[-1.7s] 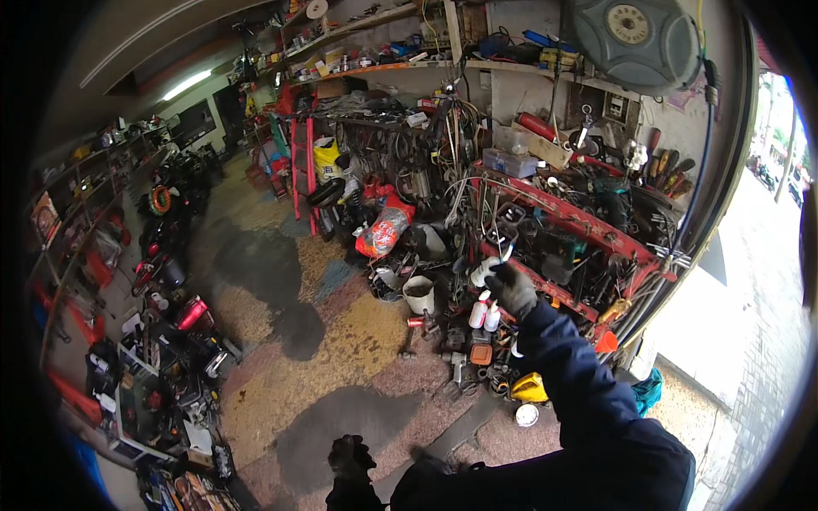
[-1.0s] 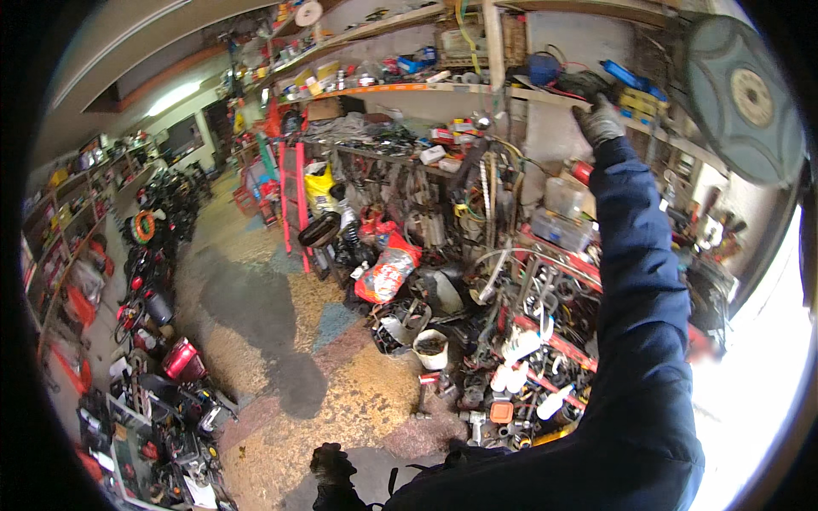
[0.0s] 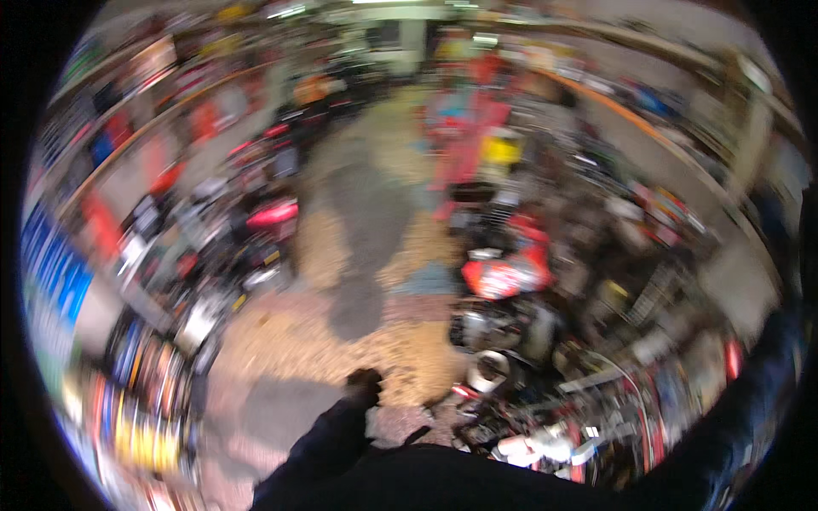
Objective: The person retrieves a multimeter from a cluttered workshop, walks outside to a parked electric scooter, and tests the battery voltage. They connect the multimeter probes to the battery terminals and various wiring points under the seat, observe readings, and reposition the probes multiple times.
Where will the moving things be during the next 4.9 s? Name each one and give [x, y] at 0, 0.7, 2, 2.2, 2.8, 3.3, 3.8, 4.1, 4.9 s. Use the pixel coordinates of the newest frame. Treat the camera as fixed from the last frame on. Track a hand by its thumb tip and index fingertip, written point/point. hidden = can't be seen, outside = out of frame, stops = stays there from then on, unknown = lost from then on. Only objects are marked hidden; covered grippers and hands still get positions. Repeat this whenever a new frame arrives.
green digital multimeter: hidden [673, 198] [136, 500] hidden hidden hidden hidden hidden hidden
left hand: [382, 377]/[382, 380] [400, 339]/[404, 327] unknown

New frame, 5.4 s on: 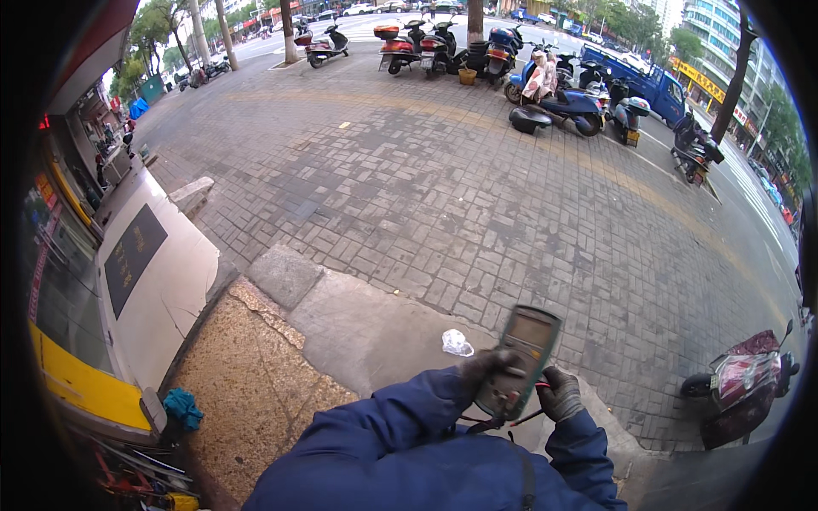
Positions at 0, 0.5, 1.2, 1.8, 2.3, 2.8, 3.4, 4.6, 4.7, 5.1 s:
green digital multimeter: [518, 362] [551, 269] [574, 192] [572, 144] [569, 124] [570, 110] [575, 102] [577, 83] [574, 84] [568, 84]
red test probe with lead: hidden hidden [585, 249] [591, 189] [601, 174] [609, 141] [602, 113] [587, 88] stops
black test probe with lead: hidden hidden hidden hidden [600, 172] [611, 139] [603, 111] [585, 87] stops
left hand: [507, 353]/[522, 361] [550, 262]/[553, 268] [573, 184]/[574, 193] [572, 138]/[572, 147] [568, 120]/[568, 126] [569, 106]/[569, 111] [574, 98]/[574, 103] [576, 80]/[577, 85] [573, 82]/[575, 86] [568, 83]/[568, 86]
right hand: [540, 382]/[537, 381] [555, 305]/[553, 299] [584, 238]/[587, 247] [590, 181]/[593, 190] [602, 169]/[601, 172] [612, 138]/[613, 140] [607, 109]/[605, 113] [589, 85]/[586, 89] stops

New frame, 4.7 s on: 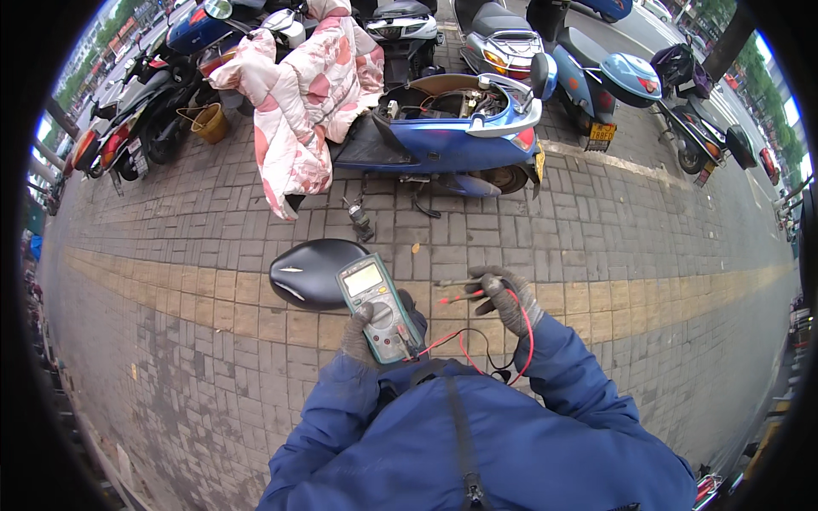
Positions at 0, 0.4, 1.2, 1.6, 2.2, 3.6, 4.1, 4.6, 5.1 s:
green digital multimeter: [380, 309] [371, 188] [383, 133] [373, 136] [375, 140] [379, 112] stops
red test probe with lead: [464, 296] [489, 167] [450, 109] [442, 130] [446, 145] hidden hidden hidden hidden
black test probe with lead: [458, 282] [480, 152] [444, 107] hidden hidden hidden hidden hidden hidden
left hand: [366, 306]/[389, 296] [365, 189]/[375, 191] [378, 142]/[379, 150] [370, 145]/[371, 155] [374, 148]/[375, 160] [379, 121]/[378, 131] [376, 126]/[377, 132] [371, 122]/[380, 132] [379, 120]/[386, 132]
right hand: [488, 276]/[475, 271] [498, 149]/[494, 152] [449, 106]/[445, 107] [440, 129]/[436, 130] [445, 145]/[441, 144] [400, 128]/[398, 125] [395, 120]/[400, 124] [394, 113]/[394, 115] [400, 126]/[386, 126]

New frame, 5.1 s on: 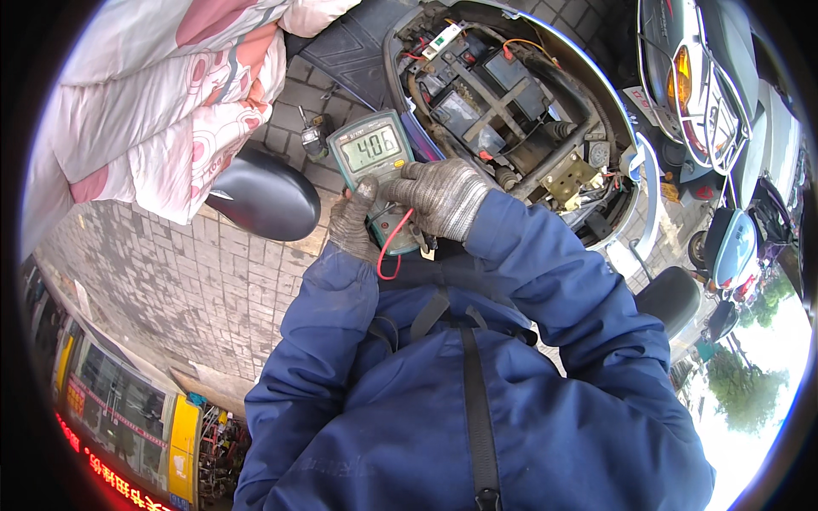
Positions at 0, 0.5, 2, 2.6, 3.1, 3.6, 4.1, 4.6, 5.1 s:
green digital multimeter: [382, 179] [339, 115] [346, 63] stops
red test probe with lead: hidden [498, 161] [493, 162] [499, 182] [495, 174] [495, 167] stops
black test probe with lead: hidden hidden hidden [483, 174] [441, 123] [441, 125] [440, 124] stops
left hand: [369, 181]/[383, 167] [331, 112]/[324, 114] [396, 115]/[395, 106] [493, 199]/[488, 176] [448, 126]/[448, 111] [441, 131]/[447, 120] [440, 131]/[446, 120] [442, 123]/[439, 113] [441, 121]/[433, 110]
right hand: [409, 218]/[383, 188] [494, 156]/[495, 139] [493, 186]/[487, 158] [502, 203]/[497, 180] [505, 195]/[502, 174] [504, 198]/[497, 176] [501, 195]/[493, 175] [500, 194]/[492, 172] [496, 187]/[492, 171]

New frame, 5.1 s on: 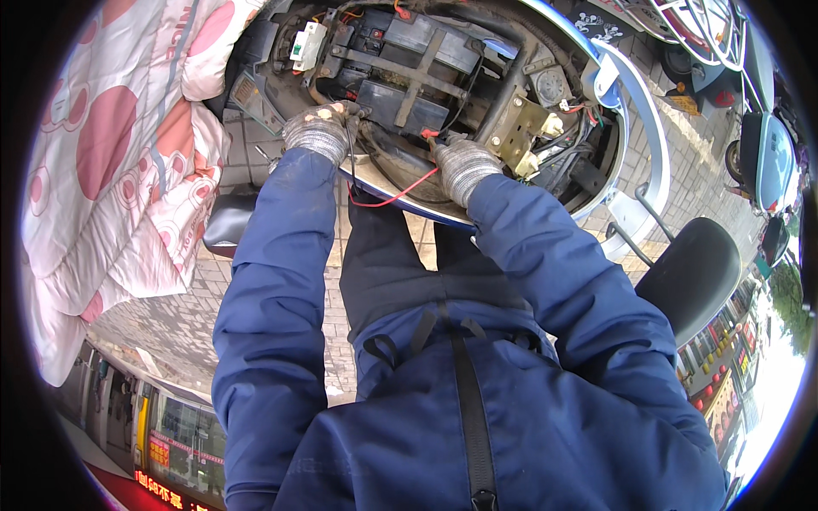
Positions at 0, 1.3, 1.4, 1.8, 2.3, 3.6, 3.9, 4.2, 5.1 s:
red test probe with lead: [435, 148] [442, 144] [442, 144] [438, 149] [438, 146] [496, 59] stops
black test probe with lead: [353, 121] [357, 107] [357, 107] [353, 108] [358, 116] [388, 47] [390, 35] stops
left hand: [355, 121]/[348, 111] [353, 121]/[356, 116] [354, 119]/[357, 115] [349, 112]/[350, 114] [350, 122]/[351, 119] [391, 53]/[392, 35] [396, 41]/[396, 24] stops
right hand: [445, 168]/[439, 150] [446, 178]/[442, 154] [447, 177]/[443, 154] [451, 168]/[433, 144] [457, 175]/[446, 144] [511, 79]/[499, 59] stops

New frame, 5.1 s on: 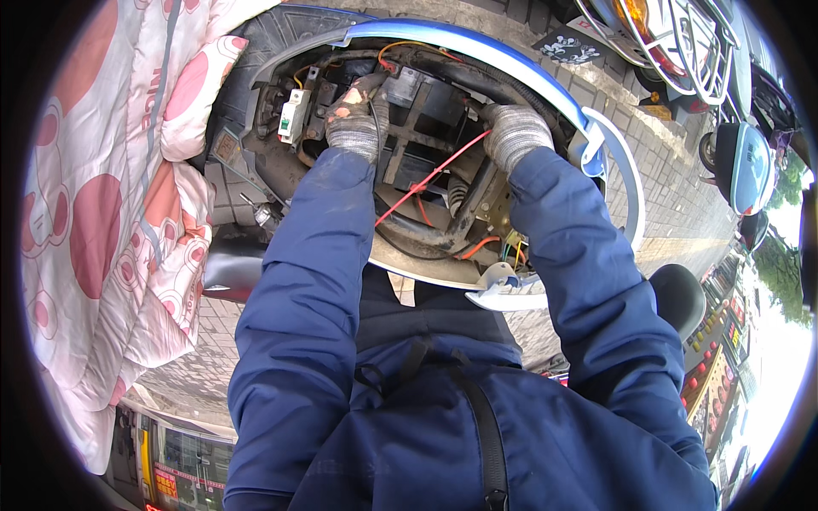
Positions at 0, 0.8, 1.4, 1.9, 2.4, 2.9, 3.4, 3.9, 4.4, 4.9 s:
red test probe with lead: [479, 112] [486, 119] [485, 118] [486, 112] [480, 111] [481, 113] [479, 126] [498, 263] [524, 292] [527, 293]
black test probe with lead: [377, 89] [394, 80] [395, 80] [390, 98] [391, 109] [331, 166] [282, 184] [272, 178] [265, 175] [269, 170]
left hand: [379, 94]/[377, 77] [395, 88]/[387, 83] [398, 88]/[389, 88] [394, 102]/[390, 93] [391, 124]/[398, 102] [330, 185]/[327, 165] [283, 205]/[279, 190] [272, 198]/[266, 182] [266, 189]/[261, 175] [270, 183]/[263, 168]
right hand: [497, 136]/[486, 116] [505, 135]/[484, 110] [504, 133]/[485, 109] [500, 133]/[487, 116] [498, 133]/[488, 114] [496, 132]/[488, 112] [493, 137]/[486, 121] [500, 302]/[501, 288] [508, 328]/[516, 313] [515, 328]/[518, 311]

